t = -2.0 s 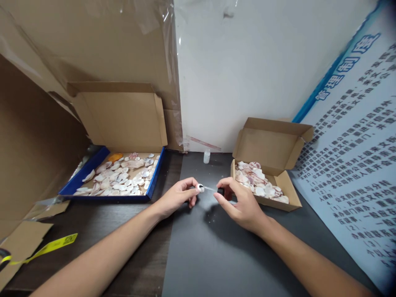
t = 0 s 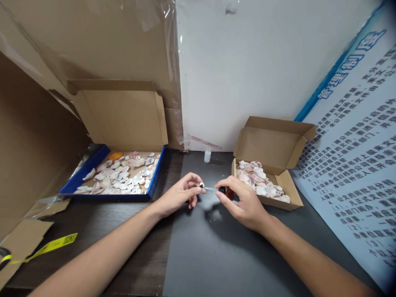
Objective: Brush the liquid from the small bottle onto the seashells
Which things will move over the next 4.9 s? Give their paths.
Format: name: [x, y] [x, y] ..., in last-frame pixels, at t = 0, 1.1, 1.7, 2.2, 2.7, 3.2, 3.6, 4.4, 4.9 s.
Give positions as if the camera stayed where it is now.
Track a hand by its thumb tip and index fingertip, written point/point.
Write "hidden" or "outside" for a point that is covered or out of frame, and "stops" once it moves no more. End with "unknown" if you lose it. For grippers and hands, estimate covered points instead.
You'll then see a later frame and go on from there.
left hand: [204, 189]/[201, 184] [206, 190]/[201, 191] stops

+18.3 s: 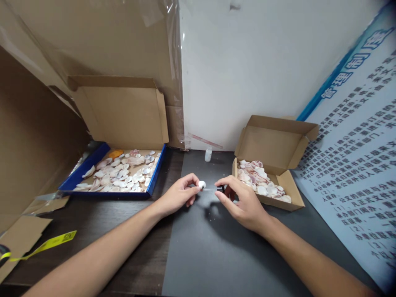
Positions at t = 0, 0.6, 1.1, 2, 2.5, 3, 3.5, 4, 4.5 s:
black bottle cap with brush: [219, 189] [219, 187] [218, 188] [218, 189] [221, 186] [220, 189] [219, 189] [217, 198] [218, 197]
right hand: [218, 194]/[216, 188] [218, 192]/[216, 187] [218, 193]/[218, 187] [218, 192]/[218, 187] [220, 190]/[220, 185] [218, 192]/[219, 188] [217, 193]/[220, 189] [214, 202]/[221, 200] [215, 201]/[222, 199]

